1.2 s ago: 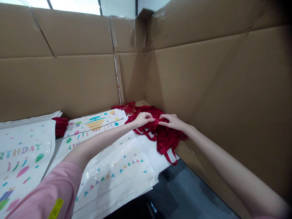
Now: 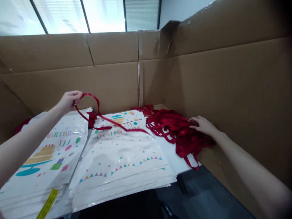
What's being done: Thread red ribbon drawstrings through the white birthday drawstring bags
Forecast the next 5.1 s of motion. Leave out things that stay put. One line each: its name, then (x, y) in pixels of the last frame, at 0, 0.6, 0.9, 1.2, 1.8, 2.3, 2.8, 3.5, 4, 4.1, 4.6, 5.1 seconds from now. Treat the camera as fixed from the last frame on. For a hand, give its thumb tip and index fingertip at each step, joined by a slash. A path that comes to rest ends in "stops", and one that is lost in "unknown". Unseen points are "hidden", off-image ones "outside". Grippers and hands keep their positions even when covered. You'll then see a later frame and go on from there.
red ribbon drawstring: (104, 118) (103, 141) (133, 127) (141, 129) (139, 136) (136, 142) (137, 145) (137, 145) (137, 144) (137, 145) (145, 140) (162, 153)
thin metal threading rod: (120, 124) (120, 124) (120, 124) (120, 124) (117, 124) (118, 124) (99, 151) (99, 156) (99, 160) (97, 160) (106, 167) (148, 174)
left hand: (83, 94)/(82, 98) (101, 124)/(96, 128) (89, 138)/(84, 141) (98, 141)/(95, 144) (115, 128)/(114, 128) (112, 124)/(111, 126) (77, 160)/(80, 161) (81, 162)/(83, 166) (83, 166)/(83, 171) (82, 167)/(83, 172) (95, 174)/(100, 177) (112, 168)/(117, 156)
right hand: (190, 125)/(189, 122) (111, 127)/(118, 131) (150, 122)/(157, 124) (173, 118)/(175, 118) (122, 141)/(125, 146) (140, 136)/(141, 138) (140, 137)/(140, 139) (140, 138)/(140, 136) (141, 139)/(139, 141) (140, 141)/(139, 140) (151, 124)/(153, 126) unknown

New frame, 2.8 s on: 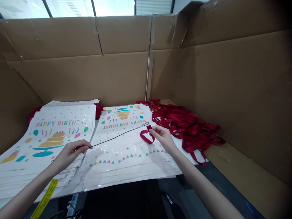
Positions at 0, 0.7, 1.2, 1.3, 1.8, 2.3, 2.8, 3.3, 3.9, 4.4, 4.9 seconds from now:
red ribbon drawstring: (146, 137) (146, 137) (147, 136) (147, 137) (156, 133) (172, 147) (185, 158) (188, 167) (185, 168) stops
thin metal threading rod: (107, 141) (107, 145) (108, 148) (107, 147) (117, 151) (154, 162) (193, 173) (191, 196) (181, 191) (182, 194) (183, 194)
left hand: (88, 147)/(90, 149) (91, 149)/(93, 153) (94, 152)/(94, 158) (93, 153)/(94, 158) (107, 161)/(110, 164) (119, 157)/(124, 147) (152, 147)/(152, 140) (160, 149)/(161, 145) (161, 150)/(161, 145) (162, 147)/(160, 148) (160, 146)/(159, 147)
right hand: (150, 130)/(149, 132) (150, 131)/(150, 129) (151, 132)/(148, 133) (150, 133)/(148, 132) (164, 117)/(165, 119) unknown

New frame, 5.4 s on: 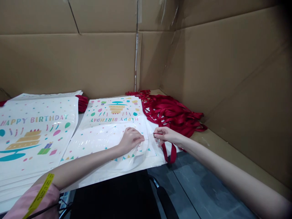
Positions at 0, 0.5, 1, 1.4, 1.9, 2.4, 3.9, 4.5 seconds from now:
thin metal threading rod: (179, 181) (192, 180) (195, 180) (193, 183) (196, 187) (204, 189) (229, 162) (218, 161)
left hand: (145, 139)/(145, 140) (145, 140)/(145, 140) (147, 142)/(146, 142) (146, 145)/(145, 145) (143, 153)/(147, 149) (146, 155)/(147, 151) (146, 156)/(150, 147) (146, 153)/(150, 141)
right hand: (153, 136)/(156, 137) (146, 142)/(151, 139) (146, 145)/(149, 140) (145, 148)/(149, 142) (146, 150)/(150, 144) (152, 145)/(154, 146) (156, 149)/(157, 148) (149, 145)/(150, 143)

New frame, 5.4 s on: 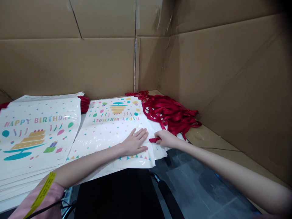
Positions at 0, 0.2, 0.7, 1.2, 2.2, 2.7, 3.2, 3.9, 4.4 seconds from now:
red ribbon drawstring: (155, 140) (151, 139) (156, 140) (152, 138) (161, 138) (160, 135) (165, 135) (165, 134) (166, 137)
thin metal threading rod: (194, 147) (174, 142) (171, 143) (155, 139) (130, 140) (127, 139) (127, 138) (126, 137) (111, 138)
white birthday drawstring bag: (115, 130) (115, 130) (115, 130) (115, 130) (120, 130) (122, 129) (122, 129) (124, 129) (119, 129)
right hand: (158, 142)/(158, 142) (152, 140)/(151, 140) (158, 142)/(160, 142) (154, 139)/(152, 139) (167, 140)/(165, 139) (164, 137)/(159, 136) (170, 136)/(169, 135) (165, 136)/(162, 133) (141, 142)/(140, 131)

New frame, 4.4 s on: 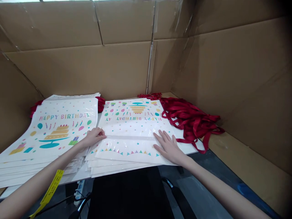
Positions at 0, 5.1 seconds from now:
red ribbon drawstring: (183, 141) (81, 129)
thin metal threading rod: (125, 137) (74, 79)
white birthday drawstring bag: (134, 129) (144, 148)
left hand: (106, 135)/(103, 137) (64, 131)/(59, 135)
right hand: (156, 144)/(155, 133) (126, 119)/(124, 119)

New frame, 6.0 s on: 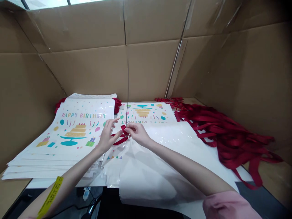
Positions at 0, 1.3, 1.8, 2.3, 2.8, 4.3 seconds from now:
thin metal threading rod: (128, 85) (99, 109) (91, 118) (90, 121) (102, 117) (102, 121)
white birthday drawstring bag: (167, 163) (162, 151) (161, 152) (162, 154) (162, 152) (160, 149)
left hand: (122, 131)/(121, 121) (123, 126)/(121, 128) (115, 126)/(114, 130) (115, 126)/(115, 129) (125, 130)/(122, 133) (125, 133)/(120, 137)
right hand: (125, 128)/(130, 134) (128, 134)/(127, 137) (123, 134)/(122, 131) (122, 132)/(123, 129) (123, 133)/(129, 128) (129, 136)/(130, 138)

